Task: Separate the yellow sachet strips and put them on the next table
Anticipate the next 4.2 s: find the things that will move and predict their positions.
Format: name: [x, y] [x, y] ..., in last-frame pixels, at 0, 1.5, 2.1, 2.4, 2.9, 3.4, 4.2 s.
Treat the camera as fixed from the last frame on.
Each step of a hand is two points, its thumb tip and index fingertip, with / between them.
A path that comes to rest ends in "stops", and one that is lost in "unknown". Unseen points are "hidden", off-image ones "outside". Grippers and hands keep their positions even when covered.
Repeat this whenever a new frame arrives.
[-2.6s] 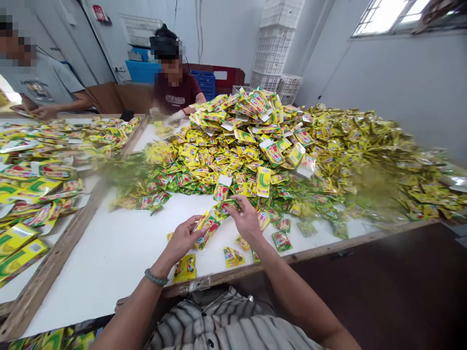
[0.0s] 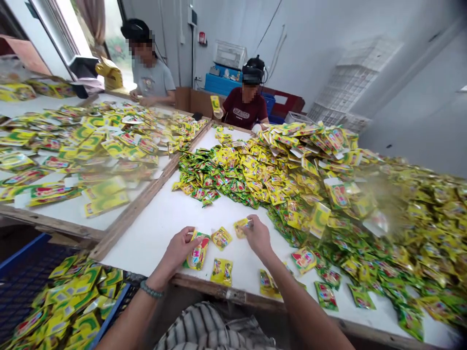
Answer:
flat yellow printed carton: [197, 252] [195, 245] [192, 244] [190, 243] [190, 243] [198, 243] [200, 250]
small green sachet: hidden [218, 211] [225, 230] [225, 233] [231, 235] [235, 228] [216, 230]
left hand: [207, 236]/[201, 231] [197, 232]/[197, 231] [218, 226]/[212, 228] [229, 233]/[222, 239] [232, 236]/[225, 237] [209, 232]/[203, 230] [210, 243]/[204, 238]
right hand: [240, 226]/[243, 221] [214, 206]/[214, 210] [227, 223]/[228, 224] [230, 229]/[230, 229] [237, 229]/[233, 233] [232, 228]/[234, 228] [212, 230]/[213, 230]

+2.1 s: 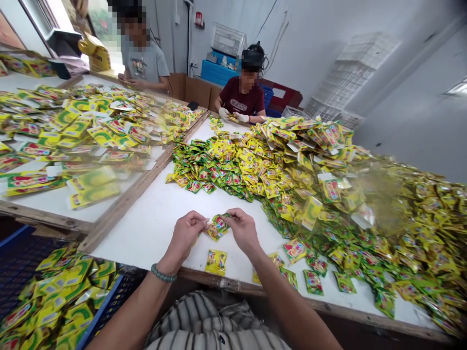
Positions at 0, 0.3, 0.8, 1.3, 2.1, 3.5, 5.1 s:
flat yellow printed carton: [187, 237] [185, 237] [185, 237] [193, 237] [195, 243] [212, 241] hidden
small green sachet: [220, 224] [220, 227] [226, 229] [230, 222] [211, 224] hidden hidden
left hand: [213, 220]/[207, 222] [224, 227]/[217, 232] [227, 229]/[220, 230] [204, 226]/[198, 224] [205, 237]/[198, 232] [222, 237]/[218, 230] unknown
right hand: [222, 217]/[223, 218] [225, 222]/[225, 222] [232, 222]/[228, 227] [227, 222]/[229, 222] [207, 224]/[208, 224] [221, 227]/[218, 229] [273, 226]/[274, 217]

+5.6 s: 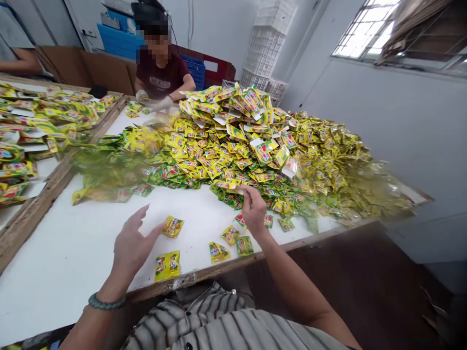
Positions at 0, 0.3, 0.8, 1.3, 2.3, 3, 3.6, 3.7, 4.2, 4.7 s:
small yellow sachet: [173, 227] [173, 227] [173, 227] [173, 227] [173, 227] [173, 227] [160, 236] [162, 234] [150, 229] [151, 235]
flat yellow printed carton: [228, 185] [185, 236] [160, 242] [148, 254] [140, 259] [140, 263] [112, 267] [120, 265] [133, 265] [137, 268]
small green sachet: hidden hidden [218, 198] [198, 218] [191, 213] [194, 208] stops
left hand: [164, 222]/[150, 205] [185, 234]/[181, 226] [166, 233]/[159, 225] [155, 240]/[151, 230] [145, 247]/[142, 235] [147, 247]/[149, 234] [117, 252]/[114, 244] [124, 248]/[123, 241] [137, 248]/[139, 236] [142, 250]/[146, 237]
right hand: [245, 194]/[239, 187] [208, 220]/[203, 214] [219, 200]/[217, 195] [199, 217]/[204, 211] [191, 218]/[194, 215] [154, 238]/[166, 239] [159, 235]/[162, 230] [158, 226]/[168, 226] [149, 223]/[166, 222] [153, 228]/[157, 232]

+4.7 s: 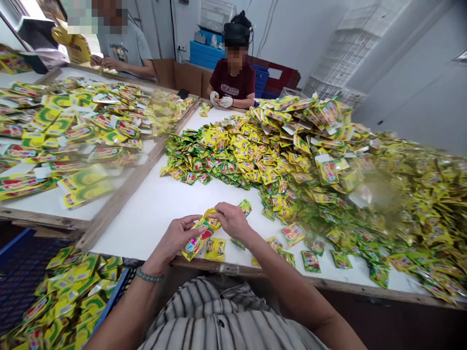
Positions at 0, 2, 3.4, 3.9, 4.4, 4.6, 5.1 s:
flat yellow printed carton: [293, 233] hidden hidden hidden [236, 206] [228, 221] [232, 227]
yellow and green sachet pair: hidden hidden [289, 226] [274, 224] [258, 222] [257, 210] [243, 210]
right hand: [214, 212]/[215, 217] [279, 209]/[277, 197] [284, 224]/[282, 226] unknown

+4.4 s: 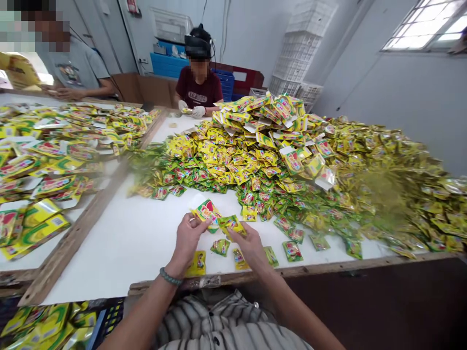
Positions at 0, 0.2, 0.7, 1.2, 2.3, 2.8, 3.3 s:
flat yellow printed carton: [208, 214] [202, 231] [205, 237] [206, 240] [202, 248] [201, 250] hidden
yellow and green sachet pair: [232, 226] [229, 214] [216, 217] [214, 220] hidden hidden hidden
left hand: [213, 219]/[203, 216] [205, 233]/[199, 226] [201, 233]/[205, 226] [205, 232]/[207, 226] [208, 233]/[211, 229] [215, 239]/[216, 237] [121, 198]/[111, 202]
right hand: [228, 229]/[228, 225] [228, 218]/[231, 211] [218, 212]/[213, 212] [214, 215]/[212, 215] [214, 233]/[210, 227] [200, 236]/[199, 226] [218, 243]/[223, 241]

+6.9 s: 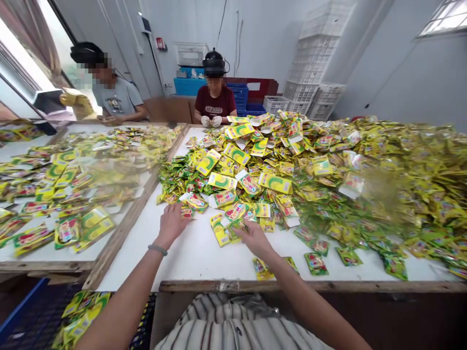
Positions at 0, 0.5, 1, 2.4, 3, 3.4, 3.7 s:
flat yellow printed carton: [185, 212] [191, 226] [211, 254] [206, 258] [206, 258] [209, 259] [210, 258]
small green sachet: [236, 228] [234, 240] [228, 230] [215, 236] hidden hidden hidden
left hand: [187, 217]/[183, 205] [193, 233]/[187, 217] [213, 243]/[209, 238] [213, 254]/[214, 250] [218, 254]/[213, 253] [220, 257]/[214, 254] [220, 259]/[215, 255]
right hand: [234, 229]/[235, 231] [233, 237]/[236, 240] [225, 230]/[229, 232] [215, 237]/[212, 235] [214, 240]/[211, 238] [215, 245]/[212, 242] [221, 249]/[217, 241]

